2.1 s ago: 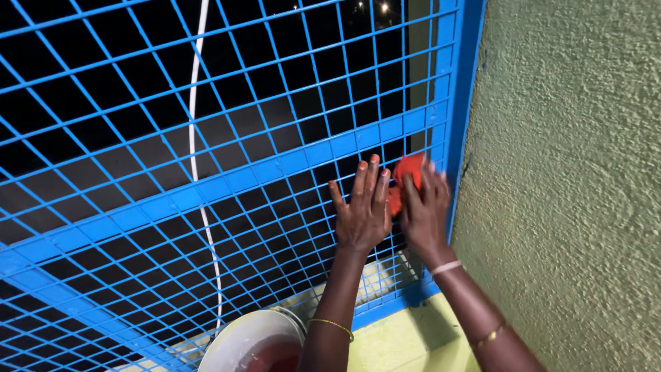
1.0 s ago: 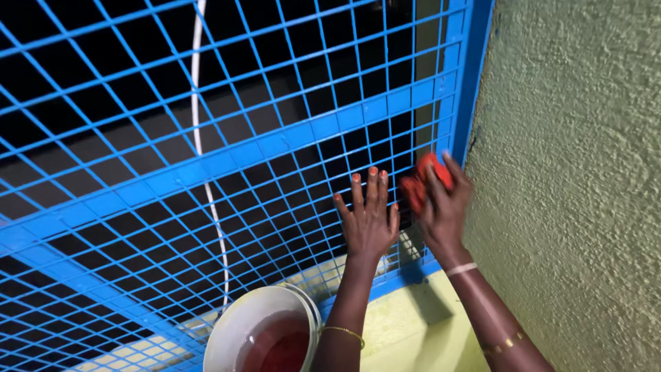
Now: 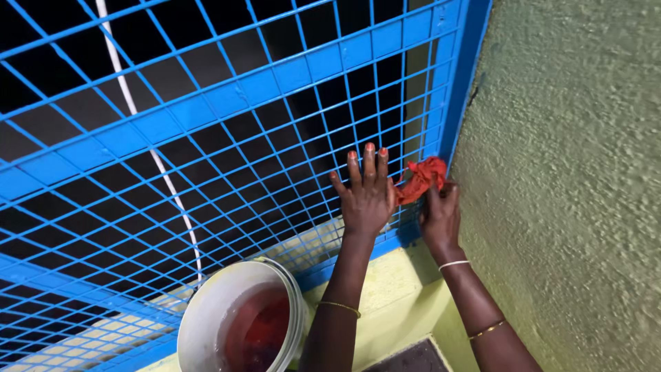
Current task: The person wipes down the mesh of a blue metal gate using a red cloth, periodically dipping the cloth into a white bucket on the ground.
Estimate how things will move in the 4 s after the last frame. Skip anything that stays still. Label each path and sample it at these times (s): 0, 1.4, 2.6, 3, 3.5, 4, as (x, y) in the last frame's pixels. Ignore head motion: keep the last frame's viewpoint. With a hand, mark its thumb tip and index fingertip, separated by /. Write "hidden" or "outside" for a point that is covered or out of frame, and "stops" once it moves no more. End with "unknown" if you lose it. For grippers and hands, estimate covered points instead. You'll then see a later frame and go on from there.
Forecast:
red cloth: (422, 180) (407, 233) (395, 239) (394, 185) (390, 240) (384, 195)
left hand: (389, 178)/(381, 150) (396, 260)/(395, 238) (361, 243)/(359, 211) (356, 233)/(354, 211) (354, 237)/(355, 213) (355, 221)/(331, 196)
right hand: (430, 209)/(433, 179) (407, 243)/(412, 229) (399, 241)/(407, 233) (390, 189)/(405, 172) (398, 242)/(398, 236) (386, 220)/(381, 204)

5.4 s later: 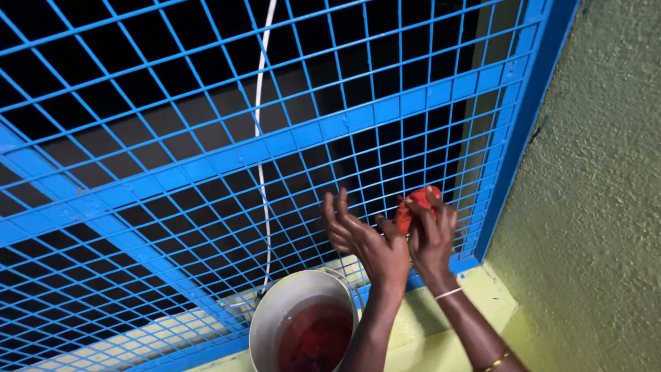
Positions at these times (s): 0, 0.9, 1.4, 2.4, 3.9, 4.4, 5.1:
red cloth: (416, 206) (410, 186) (406, 197) (392, 163) (356, 183) (371, 203) (353, 210)
left hand: (382, 222)/(341, 192) (367, 190)/(338, 162) (372, 191)/(351, 161) (370, 197)/(349, 169) (305, 192)/(276, 172) (309, 191)/(287, 168) (306, 190)/(281, 176)
right hand: (419, 224)/(415, 202) (416, 203)/(415, 186) (416, 206)/(422, 205) (390, 165)/(386, 146) (357, 179)/(359, 178) (376, 228)/(376, 216) (382, 238)/(350, 209)

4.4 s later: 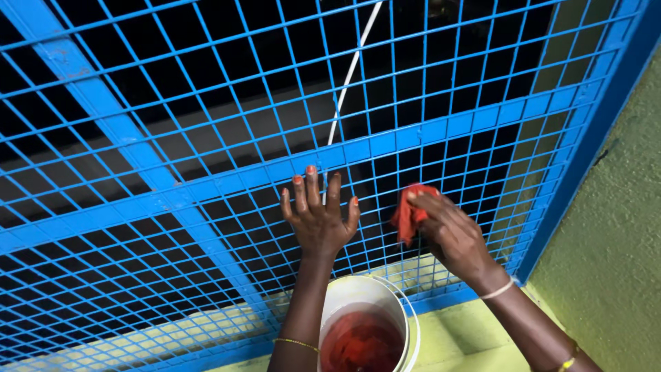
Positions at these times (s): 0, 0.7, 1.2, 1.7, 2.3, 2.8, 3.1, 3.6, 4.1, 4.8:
red cloth: (413, 209) (395, 214) (361, 188) (382, 204) (388, 183) (390, 190) (347, 195) (348, 190) (344, 210) (373, 218)
left hand: (352, 195)/(334, 172) (350, 194)/(329, 179) (354, 200)/(341, 178) (363, 217)/(367, 205) (368, 220)/(369, 208) (366, 218)/(368, 206) (361, 226)/(352, 219) (335, 216)/(328, 203) (336, 219)/(330, 211) (344, 223)/(333, 210)
right hand: (417, 233)/(419, 222) (422, 243)/(394, 213) (370, 199)/(360, 182) (389, 213)/(386, 198) (387, 191)/(389, 170) (394, 194)/(388, 177) (355, 207)/(350, 184) (344, 211)/(350, 206) (347, 227)/(345, 213) (391, 247)/(365, 226)

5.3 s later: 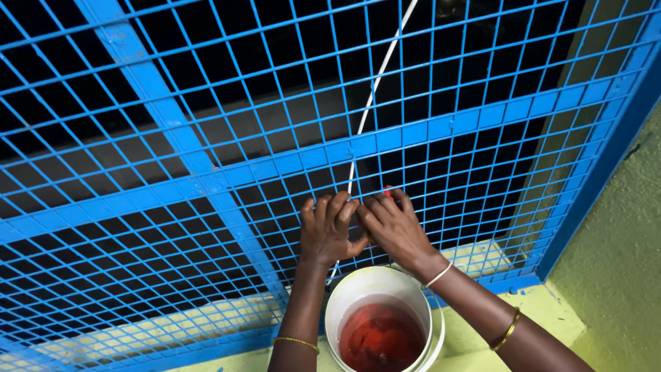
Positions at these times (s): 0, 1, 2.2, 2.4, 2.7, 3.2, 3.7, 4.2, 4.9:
red cloth: (384, 198) (410, 210) (380, 192) (364, 185) (351, 187) (327, 195) (314, 197) (298, 195) (293, 215)
left hand: (370, 227)/(353, 200) (369, 221)/(357, 199) (316, 226)/(289, 200) (312, 226)/(288, 203) (314, 225)/(290, 202) (316, 227)/(289, 204) (320, 228)/(288, 206) (306, 224)/(243, 211) (318, 249)/(262, 226)
right hand: (372, 228)/(360, 203) (416, 226)/(408, 210) (396, 218)/(364, 197) (378, 206)/(352, 181) (359, 199)/(345, 172) (340, 227)/(325, 209) (329, 229)/(313, 211) (314, 229)/(294, 207) (304, 249)/(295, 236)

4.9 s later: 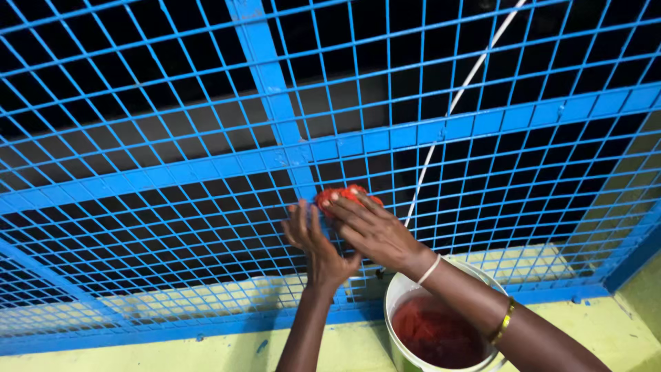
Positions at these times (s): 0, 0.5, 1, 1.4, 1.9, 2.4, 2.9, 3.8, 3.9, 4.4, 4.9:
red cloth: (342, 199) (304, 183) (314, 201) (340, 220) (338, 214) (374, 219) (375, 214) (448, 202) (474, 197) (446, 186) (470, 182)
left hand: (364, 237)/(312, 208) (300, 198)/(308, 177) (304, 220)/(308, 203) (337, 240)/(340, 226) (303, 226)/(295, 213) (318, 215)/(324, 192) (336, 206)/(316, 197) (361, 196)/(333, 174) (362, 194)/(334, 173) (396, 182)/(376, 154) (395, 175)/(373, 151)
right hand: (351, 235)/(342, 221) (331, 213)/(332, 191) (373, 217)/(356, 193) (373, 214)/(355, 190) (375, 244)/(347, 226) (396, 253)/(374, 226) (390, 237)/(367, 222) (465, 232)/(445, 206) (489, 232)/(471, 201) (460, 209)/(444, 187) (470, 217)/(454, 189)

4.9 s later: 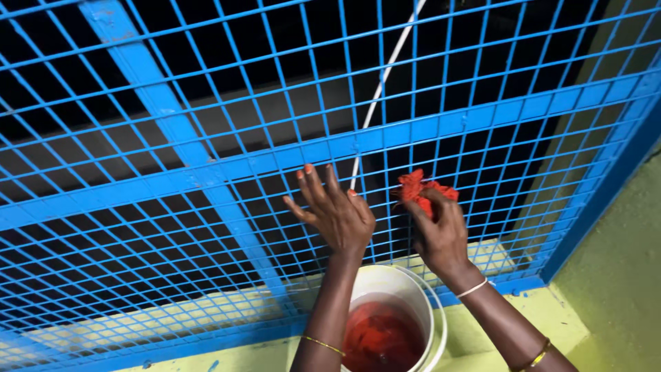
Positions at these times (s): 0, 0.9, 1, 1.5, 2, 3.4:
red cloth: (423, 193) (485, 186) (523, 185) (446, 199) (510, 184) (456, 157)
left hand: (352, 188)/(328, 166) (403, 191)/(406, 173) (425, 187)/(429, 161) (419, 186)/(429, 155) (415, 185)/(422, 152) (414, 185)/(415, 158)
right hand: (426, 227)/(409, 201) (498, 212)/(486, 204) (523, 219)/(521, 201) (456, 223)/(445, 212) (498, 208)/(498, 192) (471, 188)/(473, 146)

